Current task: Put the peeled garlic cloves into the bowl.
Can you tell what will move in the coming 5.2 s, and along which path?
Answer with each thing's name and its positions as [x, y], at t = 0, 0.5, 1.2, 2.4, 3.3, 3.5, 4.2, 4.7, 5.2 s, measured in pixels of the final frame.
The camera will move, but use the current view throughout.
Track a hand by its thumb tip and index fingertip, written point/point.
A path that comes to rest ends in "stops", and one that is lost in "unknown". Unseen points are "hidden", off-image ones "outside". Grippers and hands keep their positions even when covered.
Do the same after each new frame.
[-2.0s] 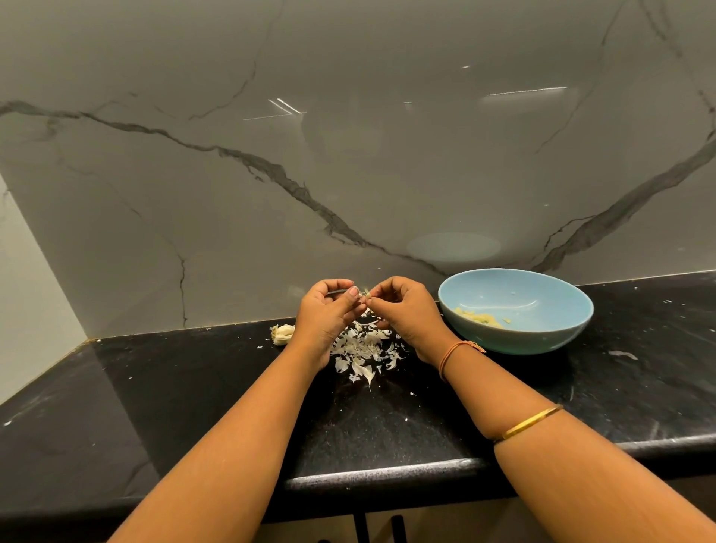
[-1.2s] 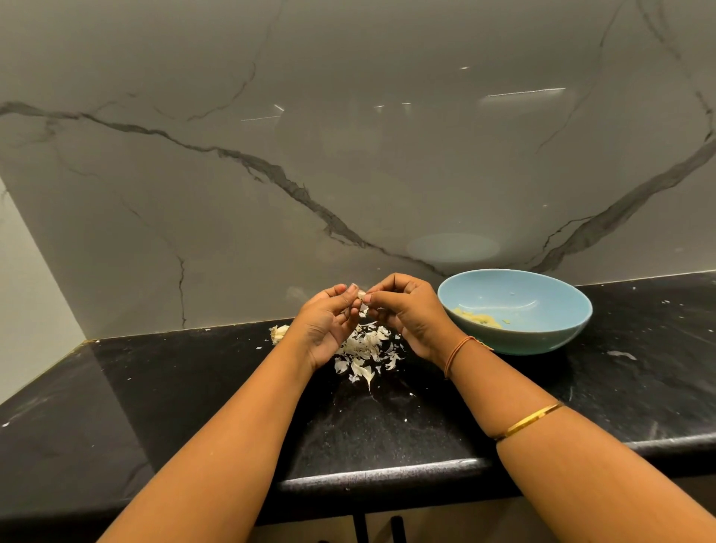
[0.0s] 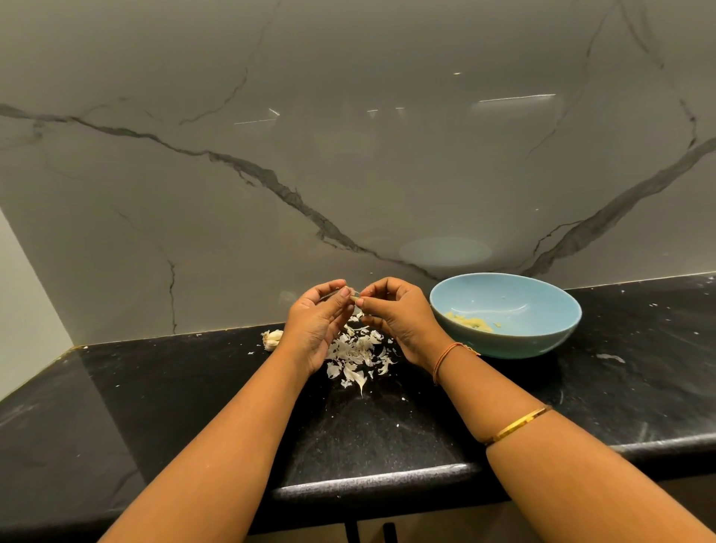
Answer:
left hand: [349, 291]/[347, 282] [352, 289]/[348, 283] [354, 291]/[352, 282] [350, 294]/[338, 281] [367, 301]/[365, 295] [363, 298]/[359, 294] [359, 299]/[355, 299] [366, 303]/[363, 304] [357, 304]/[359, 301]
right hand: [354, 301]/[359, 297] [354, 300]/[360, 295] [355, 297]/[351, 292] [357, 302]/[358, 301] [366, 295]/[366, 290] [364, 283]/[363, 288] [372, 293]/[369, 297] [364, 291]/[366, 298] [407, 258]/[407, 262]

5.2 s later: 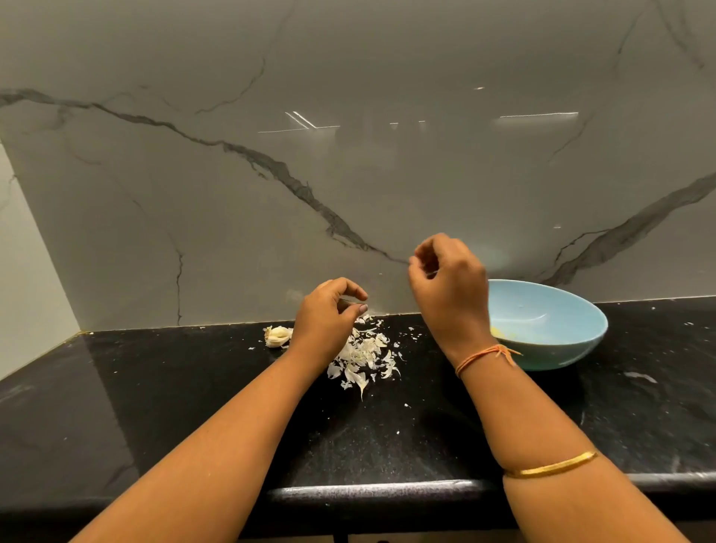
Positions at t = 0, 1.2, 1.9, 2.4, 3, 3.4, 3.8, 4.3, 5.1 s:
small garlic clove: hidden hidden [362, 305] [375, 323] [360, 311] [354, 299] [343, 298] [343, 295] [345, 304]
left hand: [364, 303]/[365, 299] [325, 342]/[327, 328] [342, 324]/[338, 327] [354, 351]/[358, 346] [347, 316]/[355, 306] [352, 305]/[352, 299] [340, 303]/[347, 296] [343, 298]/[346, 297] [347, 308]/[345, 309]
right hand: [418, 256]/[417, 260] [335, 363]/[342, 335] [366, 298]/[364, 305] [383, 319]/[371, 326] [363, 311]/[366, 316] [351, 307]/[356, 303] [359, 319]/[354, 320] [359, 298]/[350, 294] [341, 301]/[351, 307]

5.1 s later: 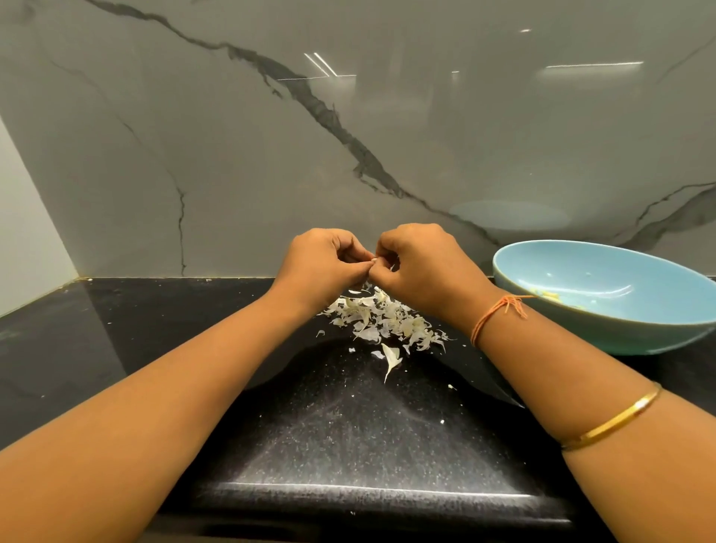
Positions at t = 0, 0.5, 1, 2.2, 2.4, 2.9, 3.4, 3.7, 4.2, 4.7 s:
small garlic clove: [374, 260] [374, 263] [373, 267] [376, 262] [378, 262] [371, 248] [376, 255] [383, 256] [370, 254] [390, 262]
left hand: [376, 264]/[373, 265] [368, 267]/[371, 282] [363, 275]/[373, 286] [375, 269]/[385, 270] [375, 266]/[385, 266] [372, 254]/[373, 249] [377, 259]/[375, 266] [383, 262]/[382, 273] [369, 256]/[375, 270] [386, 266]/[383, 276]
right hand: [370, 255]/[381, 263] [368, 258]/[383, 272] [379, 266]/[399, 282] [375, 247]/[393, 272] [377, 246]/[386, 271] [386, 259]/[379, 255] [376, 239]/[378, 259] [383, 234]/[391, 262] [368, 244]/[376, 253] [387, 229]/[397, 257]

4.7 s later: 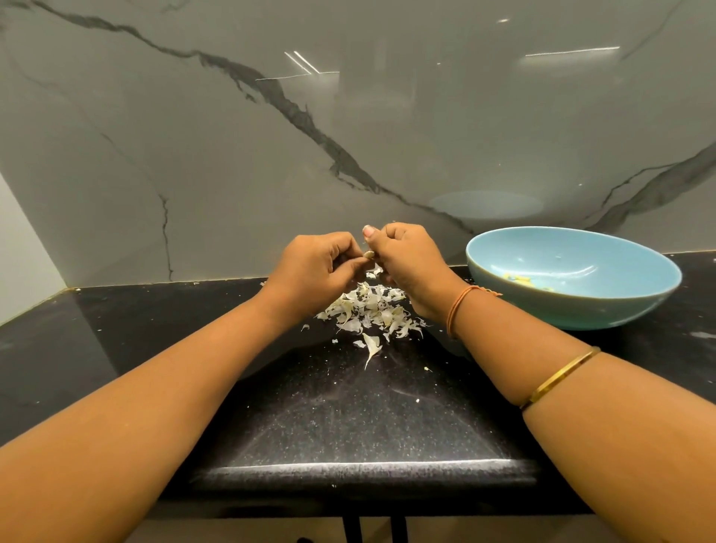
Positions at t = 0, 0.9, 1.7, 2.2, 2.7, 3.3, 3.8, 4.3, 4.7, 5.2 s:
small garlic clove: [368, 255] [354, 248] [354, 243] [345, 237] [346, 245] [363, 252] [368, 255] [355, 242] stops
left hand: [364, 260]/[362, 269] [352, 251]/[349, 258] [353, 254]/[354, 256] [345, 239]/[349, 255] [348, 248]/[354, 259] [360, 257]/[361, 266] [363, 259]/[354, 267] [347, 245]/[351, 252] [335, 231]/[343, 252] [357, 256]/[358, 235]
right hand: [364, 224]/[375, 251] [356, 252]/[353, 255] [357, 244]/[355, 247] [362, 239]/[365, 264] [346, 234]/[352, 250] [362, 238]/[367, 253] [373, 256]/[383, 261] [369, 249]/[365, 238] [361, 236]/[357, 243] [359, 237]/[365, 242]

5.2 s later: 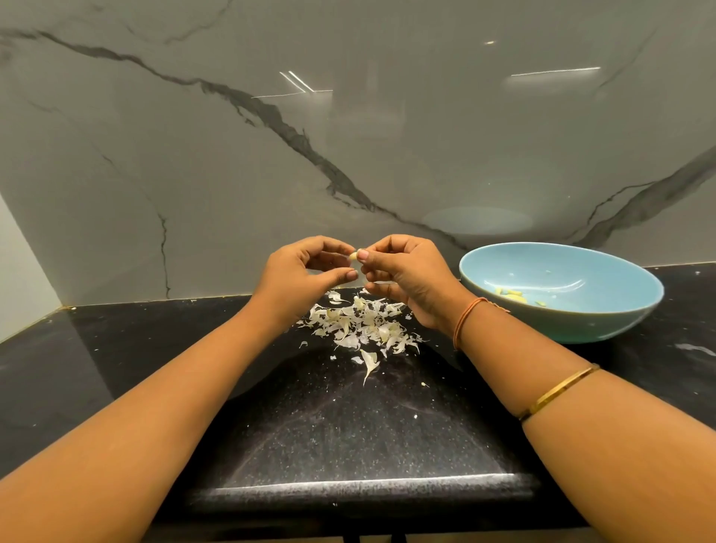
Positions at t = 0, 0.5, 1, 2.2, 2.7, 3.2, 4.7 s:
small garlic clove: [355, 255] [350, 264] [348, 269] hidden hidden hidden hidden
left hand: [354, 273]/[355, 253] [354, 270]/[349, 265] [352, 271]/[350, 273] [353, 278]/[353, 277] [347, 295]/[353, 290] [359, 331]/[360, 323] [363, 311]/[364, 294]
right hand: [356, 255]/[361, 260] [373, 270]/[371, 268] [348, 256]/[352, 270] [379, 232]/[374, 234] [497, 254]/[494, 254] [466, 212]/[454, 218] [390, 281]/[363, 275]

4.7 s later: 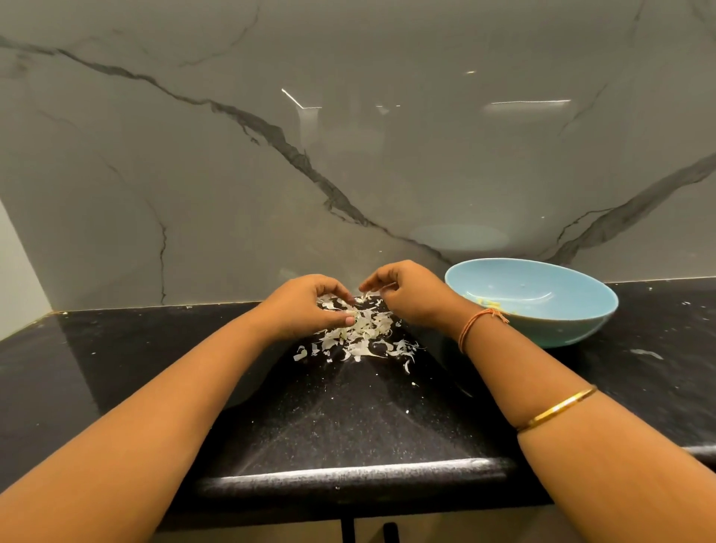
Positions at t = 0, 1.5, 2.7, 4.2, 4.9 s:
left hand: [356, 318]/[357, 303] [348, 296]/[348, 293] [353, 303]/[354, 294] [347, 296]/[350, 297] [351, 286]/[338, 244]
right hand: [382, 291]/[357, 285] [354, 291]/[351, 292] [357, 284]/[351, 283] [351, 288]/[361, 295] [350, 275]/[347, 281]

